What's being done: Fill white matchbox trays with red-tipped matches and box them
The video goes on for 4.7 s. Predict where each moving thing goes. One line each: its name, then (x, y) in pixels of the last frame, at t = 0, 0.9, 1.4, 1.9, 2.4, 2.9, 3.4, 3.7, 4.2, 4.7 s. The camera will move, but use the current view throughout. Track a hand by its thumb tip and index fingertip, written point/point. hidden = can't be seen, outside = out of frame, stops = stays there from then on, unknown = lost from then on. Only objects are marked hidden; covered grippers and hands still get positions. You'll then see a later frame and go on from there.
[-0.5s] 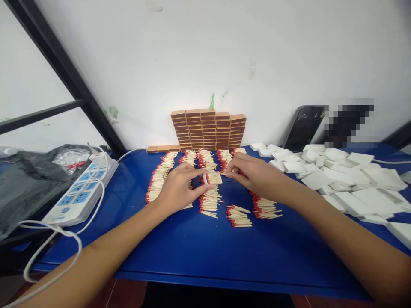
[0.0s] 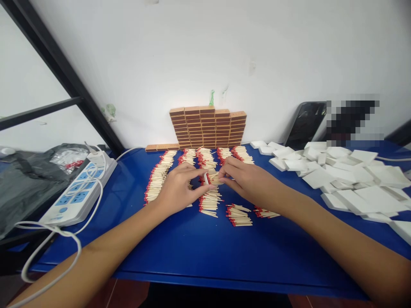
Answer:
red-tipped match: (232, 179) (232, 179) (232, 179) (232, 179) (232, 179) (230, 178) (216, 174) (216, 175) (214, 177) hidden
right hand: (222, 177)/(222, 181) (225, 177)/(225, 180) (223, 178)/(225, 182) (233, 167)/(233, 170) (237, 175)/(239, 179) (236, 174)/(237, 180) (224, 174)/(225, 177) (223, 175)/(225, 178) (222, 177)/(224, 180) (235, 169)/(237, 173)

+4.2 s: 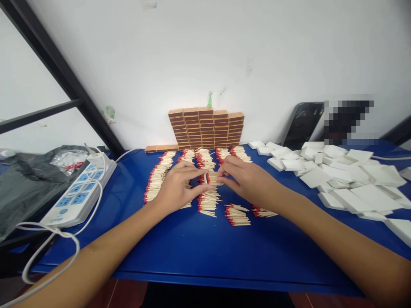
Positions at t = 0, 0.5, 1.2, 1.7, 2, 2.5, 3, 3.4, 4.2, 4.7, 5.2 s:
red-tipped match: hidden hidden (226, 174) (225, 176) (221, 170) (214, 176) hidden hidden hidden hidden hidden
red-tipped match: hidden hidden hidden hidden hidden hidden (226, 173) (225, 174) (224, 174) (214, 176) hidden
right hand: (220, 177)/(222, 180) (234, 169)/(235, 173) (231, 172)/(234, 177) (232, 174)/(233, 178) (227, 168)/(229, 171) (224, 173)/(223, 177) (232, 172)/(231, 175) (231, 172)/(232, 177) (229, 172)/(231, 177) (220, 174)/(220, 177) (233, 163)/(233, 167)

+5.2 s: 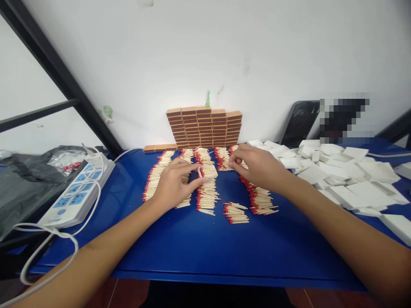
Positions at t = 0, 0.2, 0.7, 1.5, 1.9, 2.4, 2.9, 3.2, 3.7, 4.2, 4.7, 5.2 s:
white matchbox tray filled with matches: (207, 172) (207, 172) (208, 172) (208, 172) (208, 173) (207, 173) (212, 178) (213, 179) (213, 179) (213, 177) (208, 172) (206, 167)
orange matchbox sleeve: (234, 114) (234, 114) (234, 114) (234, 114) (234, 114) (234, 114) (234, 114) (234, 114) (234, 114) (234, 114) (231, 113) (234, 137)
red-tipped match: hidden hidden (225, 172) (225, 175) (224, 175) (223, 169) (212, 174) (213, 174) (213, 174) hidden hidden hidden
left hand: (209, 181)/(204, 167) (209, 180)/(203, 165) (209, 181)/(204, 167) (208, 181)/(204, 167) (209, 182)/(204, 169) (209, 183)/(204, 169) (214, 188)/(210, 173) (214, 189)/(210, 172) (214, 189)/(210, 173) (213, 188)/(209, 171) (208, 182)/(203, 167) (206, 176)/(201, 161)
right hand: (231, 162)/(231, 166) (232, 169)/(233, 173) (232, 168)/(235, 172) (232, 173)/(233, 177) (231, 174)/(231, 177) (229, 167)/(232, 172) (219, 174)/(220, 178) (220, 174)/(222, 178) (218, 174)/(221, 175) (218, 172)/(222, 177) (237, 110)/(245, 118) (240, 134)/(244, 146)

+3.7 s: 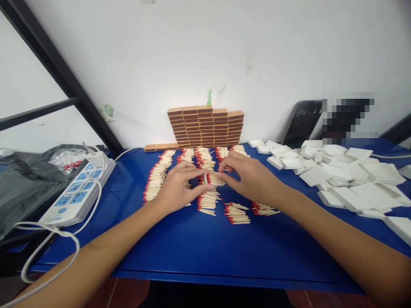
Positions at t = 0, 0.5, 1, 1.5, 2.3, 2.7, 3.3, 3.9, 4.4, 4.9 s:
white matchbox tray filled with matches: (214, 179) (214, 178) (209, 172) (207, 167) (208, 165) (210, 167) hidden hidden hidden hidden
orange matchbox sleeve: (236, 114) (236, 114) (233, 112) (236, 137) (226, 159) (227, 161) (211, 173) (210, 167) (134, 129) (146, 144)
left hand: (215, 189)/(211, 173) (214, 188)/(210, 171) (209, 182)/(204, 167) (207, 176)/(202, 161) (208, 176)/(202, 162) (210, 178)/(204, 163) (216, 194)/(208, 167) (212, 180)/(205, 165) (134, 133)/(129, 131) (145, 146)/(140, 142)
right hand: (220, 174)/(223, 175) (219, 173)/(223, 177) (239, 109)/(247, 118) (242, 134)/(246, 146) (232, 156)/(234, 164) (231, 159)/(230, 153) (220, 176)/(208, 161) (222, 177)/(212, 158) (235, 160)/(226, 155) (231, 164)/(225, 163)

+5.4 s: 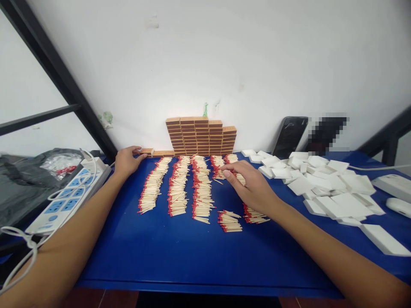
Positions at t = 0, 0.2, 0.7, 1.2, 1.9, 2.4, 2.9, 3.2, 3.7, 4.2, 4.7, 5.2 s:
stack of four matchbox sleeves: (173, 126) (173, 126) (173, 126) (173, 125) (174, 124) (169, 119) (162, 160) (124, 173) (124, 190) stops
left hand: (146, 155)/(142, 149) (146, 155)/(141, 149) (175, 137)/(169, 114) (177, 134)/(177, 115) (174, 132)/(176, 115) (174, 129)/(168, 110) (163, 168)/(160, 147) (134, 180)/(124, 168) (141, 179)/(143, 161) (178, 171)/(179, 165) (181, 174)/(179, 173) (184, 176)/(182, 175)
right hand: (224, 172)/(220, 173) (226, 171)/(222, 172) (226, 170)/(221, 172) (231, 166)/(226, 169) (231, 166)/(228, 168) (233, 165)/(230, 166) (240, 158)/(237, 159) (238, 160)/(236, 161) (238, 160)/(236, 161) (238, 169)/(237, 173) (257, 159)/(256, 161) (269, 164)/(272, 162)

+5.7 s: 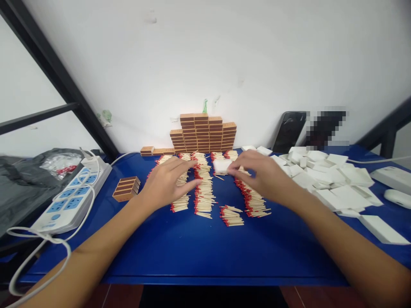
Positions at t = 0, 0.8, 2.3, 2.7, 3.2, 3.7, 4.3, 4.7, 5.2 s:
white matchbox tray: (222, 166) (207, 178) (214, 187) (215, 185) (210, 182) (214, 188) (215, 189) (211, 184) (213, 186)
red-tipped match: hidden (227, 204) (212, 188) (213, 191) (209, 188) (214, 194) (215, 195) (210, 189) (212, 192)
red-tipped match: hidden hidden hidden (230, 202) (225, 202) (219, 189) (220, 190) hidden hidden
red-tipped match: hidden hidden hidden hidden hidden (226, 204) (226, 204) (224, 203) (220, 190)
left hand: (199, 182)/(198, 165) (205, 187)/(205, 173) (212, 197)/(212, 180) (211, 196)/(211, 180) (207, 193)/(207, 177) (211, 197)/(210, 183) (213, 200)/(212, 185) (209, 194)/(208, 179) (210, 198)/(209, 182)
right hand: (233, 168)/(232, 172) (237, 206)/(240, 211) (221, 189)/(217, 191) (223, 185)/(220, 186) (236, 202)/(238, 205) (227, 189)/(231, 193) (225, 190)/(226, 194) (227, 201)/(228, 204) (224, 191)/(228, 194)

